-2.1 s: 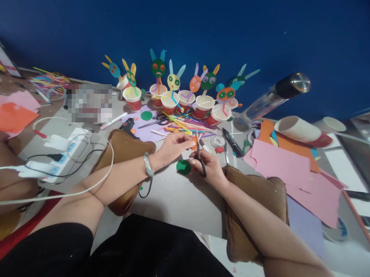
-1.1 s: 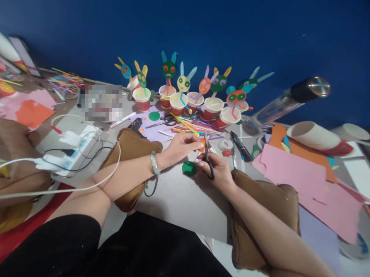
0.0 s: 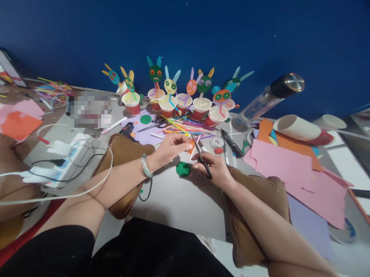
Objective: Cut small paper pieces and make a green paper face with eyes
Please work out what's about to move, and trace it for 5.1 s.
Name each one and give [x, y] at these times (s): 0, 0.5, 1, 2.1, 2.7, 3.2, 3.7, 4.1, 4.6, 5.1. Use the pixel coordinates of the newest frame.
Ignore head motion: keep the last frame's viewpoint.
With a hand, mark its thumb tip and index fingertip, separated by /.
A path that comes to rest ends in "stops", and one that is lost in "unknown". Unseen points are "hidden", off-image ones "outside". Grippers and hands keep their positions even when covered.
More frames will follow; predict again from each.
black-handled scissors: [199, 153] [213, 148] [212, 148] [215, 146] [213, 149] [211, 150] [211, 148] [213, 147] [200, 153] [196, 153]
small orange paper piece: [191, 145] [193, 144] [197, 149] [197, 148] [200, 163] [201, 161] [194, 152] [195, 152] [193, 146] [192, 146]
left hand: [194, 145]/[188, 148] [196, 146]/[191, 149] [200, 150]/[194, 153] [199, 150]/[196, 152] [204, 166]/[204, 166] [207, 163]/[200, 164] [198, 151]/[190, 155] [196, 150]/[191, 152] [195, 146]/[190, 147] [193, 145]/[188, 147]
right hand: [189, 163]/[194, 161] [196, 155]/[201, 150] [195, 156]/[201, 148] [197, 153]/[203, 145] [202, 167]/[201, 155] [200, 166]/[199, 155] [193, 156]/[201, 147] [194, 154]/[203, 147] [187, 162]/[194, 154] [185, 165]/[190, 159]

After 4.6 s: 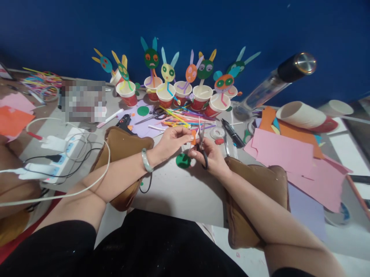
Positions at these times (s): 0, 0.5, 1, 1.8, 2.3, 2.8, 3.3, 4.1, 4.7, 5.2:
black-handled scissors: [201, 144] [197, 144] [197, 144] [197, 144] [197, 145] [199, 145] [200, 146] [208, 141] [212, 140] [213, 139]
left hand: [195, 137]/[190, 138] [193, 136]/[188, 138] [195, 135]/[188, 139] [195, 136]/[187, 139] [196, 136]/[188, 140] [194, 137]/[189, 140] [193, 138]/[187, 141] [195, 138]/[189, 141] [200, 144]/[193, 147] [201, 142]/[194, 146]
right hand: [188, 154]/[194, 145] [185, 157]/[191, 151] [184, 156]/[190, 152] [184, 157]/[190, 152] [185, 157]/[191, 152] [186, 159]/[192, 152] [188, 160]/[193, 154] [195, 148]/[199, 146] [195, 149]/[200, 142] [197, 147]/[202, 140]

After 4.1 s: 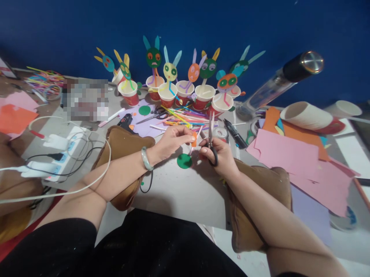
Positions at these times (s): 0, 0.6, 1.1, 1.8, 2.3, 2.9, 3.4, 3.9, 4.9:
black-handled scissors: [210, 141] [214, 140] [215, 139] [216, 140] [225, 134] [221, 138] [211, 142] [218, 140] [222, 141]
small orange paper piece: [194, 139] [198, 143] [198, 142] [206, 154] [205, 139] [198, 141] [198, 142] [196, 142] [200, 142]
left hand: [196, 138]/[191, 141] [202, 144]/[194, 147] [203, 142]/[196, 146] [209, 155]/[203, 157] [206, 148]/[202, 142] [203, 139]/[198, 144] [204, 138]/[197, 143] [200, 138]/[193, 143] [206, 143]/[196, 145]
right hand: [197, 148]/[201, 146] [197, 149]/[202, 142] [198, 147]/[204, 140] [206, 156]/[204, 145] [204, 142]/[212, 136] [197, 145]/[208, 140] [193, 150]/[202, 143] [198, 147]/[206, 139] [202, 145]/[210, 139]

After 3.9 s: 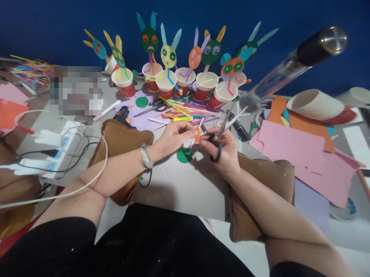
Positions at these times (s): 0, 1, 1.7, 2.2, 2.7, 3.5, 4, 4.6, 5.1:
left hand: [201, 131]/[194, 136] [208, 136]/[197, 139] [207, 138]/[198, 141] [207, 137]/[196, 140] [209, 141]/[205, 142] [208, 135]/[198, 139] [207, 135]/[197, 141] [206, 134]/[197, 137] [203, 130]/[195, 134]

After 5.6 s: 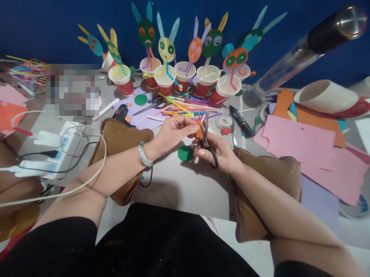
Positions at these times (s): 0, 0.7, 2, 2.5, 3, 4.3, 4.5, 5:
black-handled scissors: [205, 141] [205, 141] [204, 140] [204, 140] [204, 140] [224, 132] stops
right hand: [195, 152]/[196, 143] [193, 152]/[196, 147] [192, 154]/[195, 149] [192, 155]/[195, 149] [192, 154]/[195, 149] [201, 143]/[209, 129] [201, 139]/[210, 128] [202, 136]/[211, 128]

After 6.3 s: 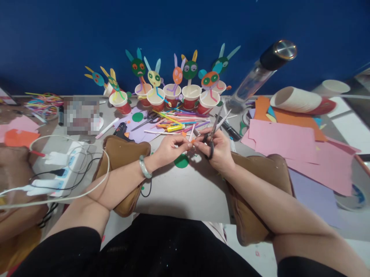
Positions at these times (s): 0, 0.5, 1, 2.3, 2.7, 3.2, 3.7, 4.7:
black-handled scissors: [212, 135] [214, 134] [215, 134] [207, 137] [209, 137] [212, 138] [204, 136] [205, 136]
left hand: [198, 143]/[191, 151] [196, 144]/[190, 150] [192, 141]/[187, 147] [191, 143]/[188, 149] [191, 146]/[190, 151] [187, 147]/[184, 152] [186, 146]/[183, 150] [194, 138]/[192, 143]
right hand: [192, 143]/[201, 133] [195, 141]/[203, 133] [195, 141]/[204, 133] [189, 147]/[198, 136] [189, 145]/[199, 134] [190, 142]/[200, 132] [186, 146]/[196, 135] [188, 144]/[196, 137]

